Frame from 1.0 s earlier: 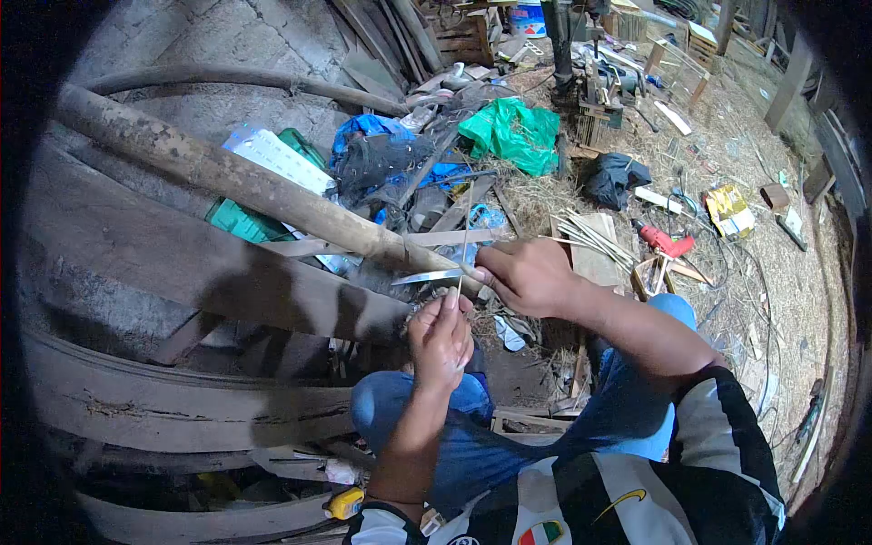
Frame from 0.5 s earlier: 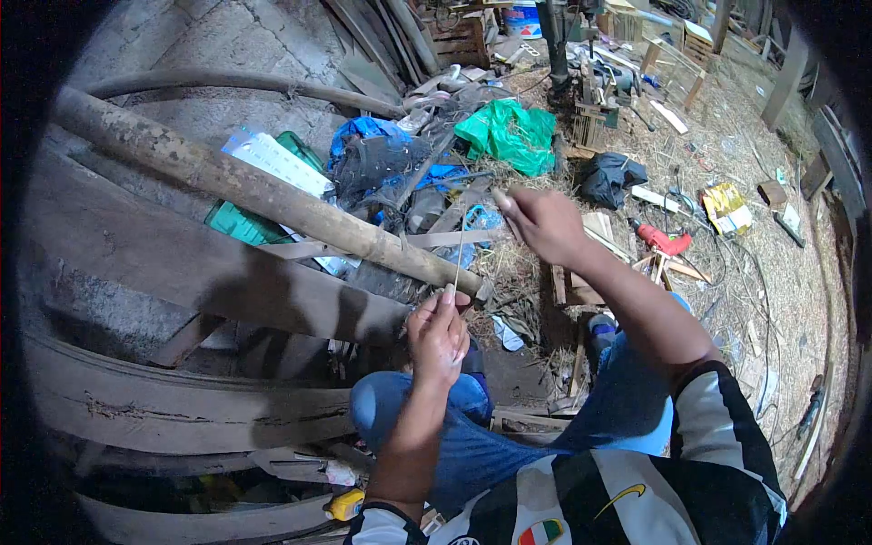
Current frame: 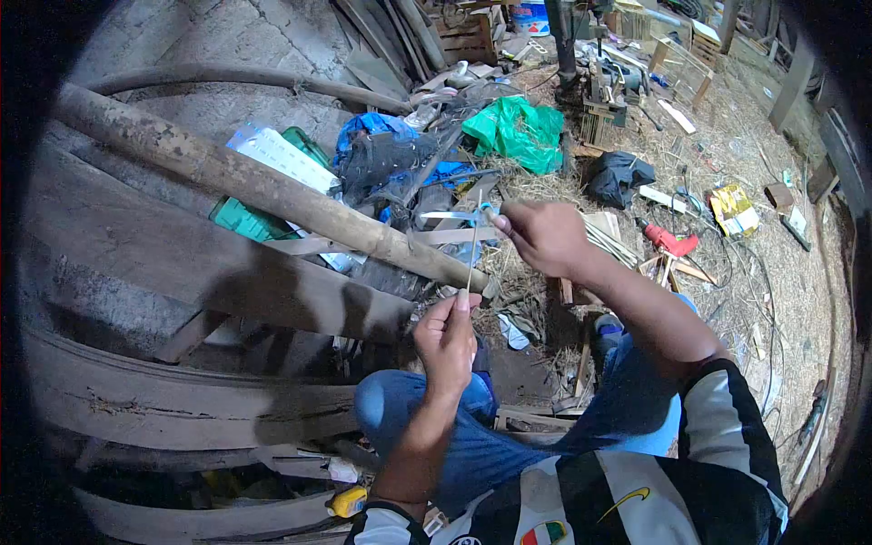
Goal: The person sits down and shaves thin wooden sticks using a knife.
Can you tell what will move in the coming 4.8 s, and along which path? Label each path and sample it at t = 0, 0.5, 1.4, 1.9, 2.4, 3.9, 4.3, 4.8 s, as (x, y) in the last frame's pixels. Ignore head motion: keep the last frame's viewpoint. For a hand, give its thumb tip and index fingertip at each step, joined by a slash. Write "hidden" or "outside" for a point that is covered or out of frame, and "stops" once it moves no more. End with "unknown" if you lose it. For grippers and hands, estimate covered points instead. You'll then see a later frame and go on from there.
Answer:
knife with steel blade: (470, 215) (459, 273) (469, 234) (453, 267) (453, 281) (451, 267) (453, 271) (486, 205)
left hand: (464, 298)/(477, 299) (456, 287)/(470, 290) (463, 294)/(478, 299) (454, 290)/(468, 291) (461, 297)/(466, 290) (448, 289)/(472, 290) (449, 290)/(468, 300) (453, 294)/(471, 305)
right hand: (499, 225)/(511, 220) (486, 270)/(499, 261) (494, 233)/(511, 230) (485, 272)/(495, 259) (483, 272)/(493, 261) (482, 268)/(494, 262) (480, 274)/(496, 265) (498, 222)/(508, 221)

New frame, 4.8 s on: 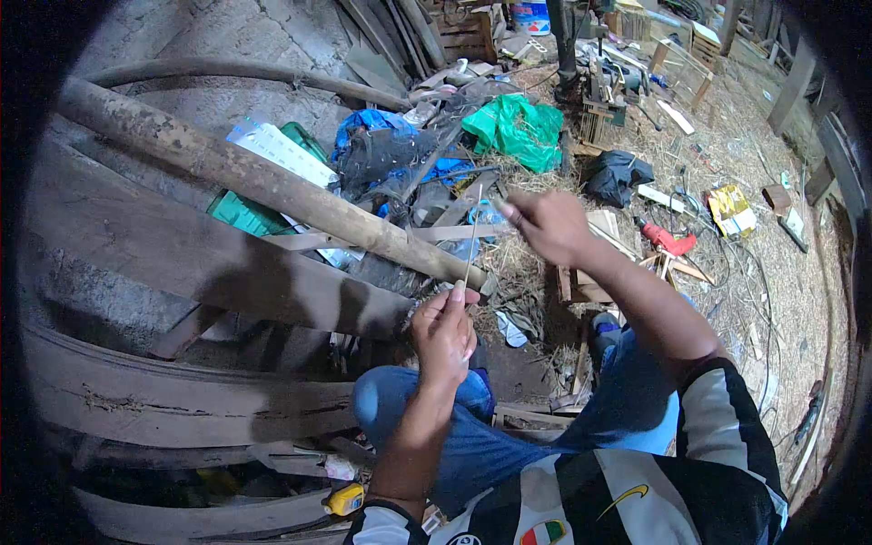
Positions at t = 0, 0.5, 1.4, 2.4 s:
knife with steel blade: (488, 200) (495, 181) (509, 166) (457, 237)
thin wooden stick: (473, 238) (484, 241) (485, 287) (471, 208)
left hand: (455, 288)/(473, 299) (461, 289)/(478, 299) (491, 247)/(507, 262) (462, 245)/(483, 256)
right hand: (500, 216)/(510, 216) (515, 192)/(519, 192) (505, 193)/(503, 209) (492, 242)/(499, 229)

